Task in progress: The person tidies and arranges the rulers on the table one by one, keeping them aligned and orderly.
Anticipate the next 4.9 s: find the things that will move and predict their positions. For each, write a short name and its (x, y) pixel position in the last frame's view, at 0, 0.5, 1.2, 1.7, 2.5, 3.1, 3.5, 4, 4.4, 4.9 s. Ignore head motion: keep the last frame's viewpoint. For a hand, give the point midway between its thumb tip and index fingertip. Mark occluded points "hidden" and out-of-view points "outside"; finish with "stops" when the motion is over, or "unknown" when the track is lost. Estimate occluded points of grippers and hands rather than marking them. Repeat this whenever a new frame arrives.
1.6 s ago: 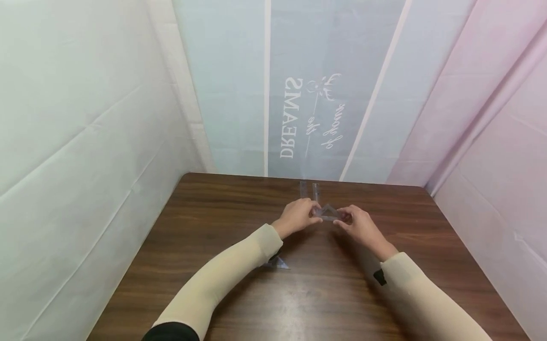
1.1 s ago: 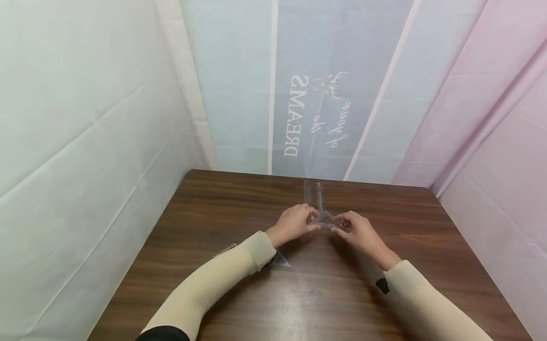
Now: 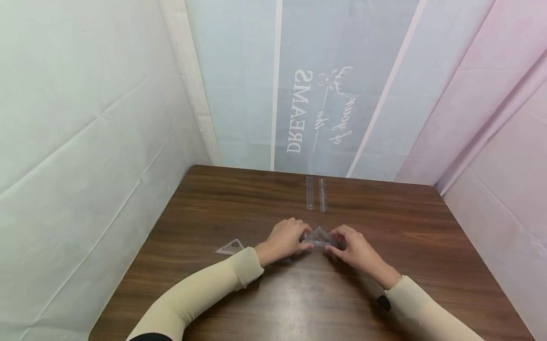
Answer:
clear triangular set square: (320, 238) (319, 246) (318, 254) stops
left hand: (317, 243) (315, 252) (313, 259) (312, 261) (312, 262) (311, 262) (312, 261) (312, 245) (309, 228) (309, 210)
right hand: (334, 246) (333, 254) (331, 262) (331, 263) (331, 263) (331, 263) (330, 260) (327, 249) (322, 238) (321, 224)

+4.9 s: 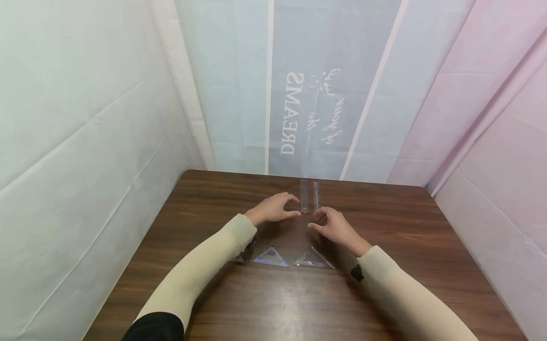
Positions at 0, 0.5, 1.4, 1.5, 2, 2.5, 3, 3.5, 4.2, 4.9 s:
left hand: (304, 210) (306, 200) (305, 194) (304, 195) (303, 194) (303, 192) (301, 188) (298, 188) (296, 186) (293, 180)
right hand: (316, 223) (313, 214) (311, 207) (311, 207) (309, 209) (309, 211) (310, 212) (311, 212) (309, 213) (310, 208)

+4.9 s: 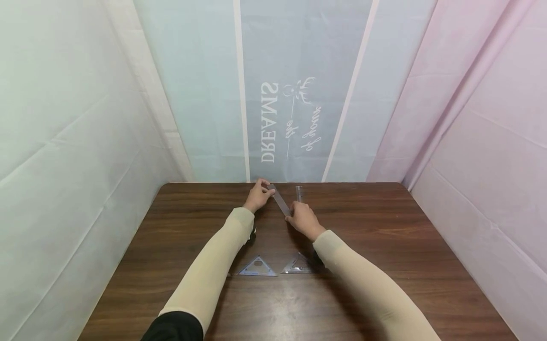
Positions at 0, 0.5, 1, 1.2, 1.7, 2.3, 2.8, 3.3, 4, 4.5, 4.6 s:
wide clear straight ruler: (280, 201) (280, 201) (280, 204) (280, 205) (283, 208) (291, 213) (300, 222) (308, 229) (316, 239) (321, 242) (320, 243)
left hand: (275, 188) (273, 187) (273, 188) (275, 189) (279, 190) (288, 199) (298, 207) (308, 213) (316, 224) (320, 228) (320, 228)
right hand: (292, 217) (292, 217) (291, 219) (292, 221) (294, 224) (302, 231) (310, 240) (319, 248) (327, 260) (331, 263) (331, 263)

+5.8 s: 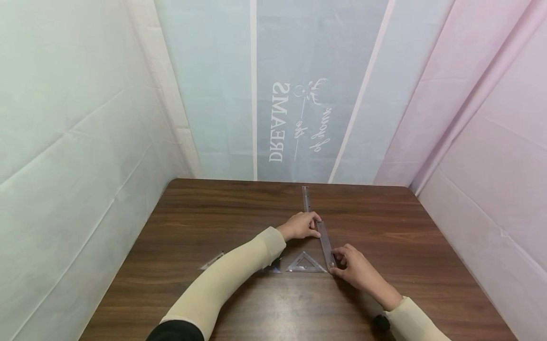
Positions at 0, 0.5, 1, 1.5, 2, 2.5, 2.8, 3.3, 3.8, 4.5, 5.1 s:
left hand: (325, 230) (325, 230) (325, 229) (323, 224) (314, 212) (307, 204) (306, 201) (304, 199) (304, 198) (292, 193) (293, 195)
right hand: (336, 266) (336, 266) (336, 267) (335, 258) (326, 238) (316, 222) (315, 216) (314, 217) (314, 217) (313, 220) (313, 221)

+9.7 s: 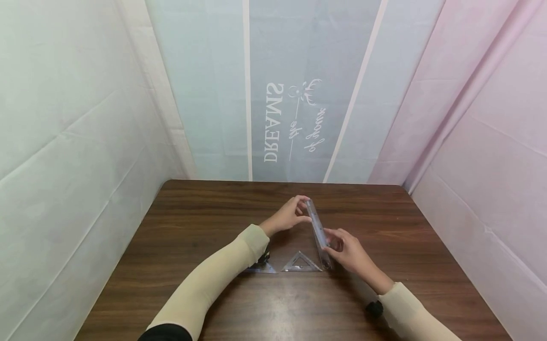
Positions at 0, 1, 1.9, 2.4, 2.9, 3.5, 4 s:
narrow clear straight ruler: (317, 225) (329, 238) (333, 243) stops
left hand: (315, 211) (327, 224) (333, 230) (333, 232) (332, 232) (333, 230) (321, 223)
right hand: (329, 241) (339, 254) (343, 261) (343, 263) (342, 263) (343, 262) (344, 254)

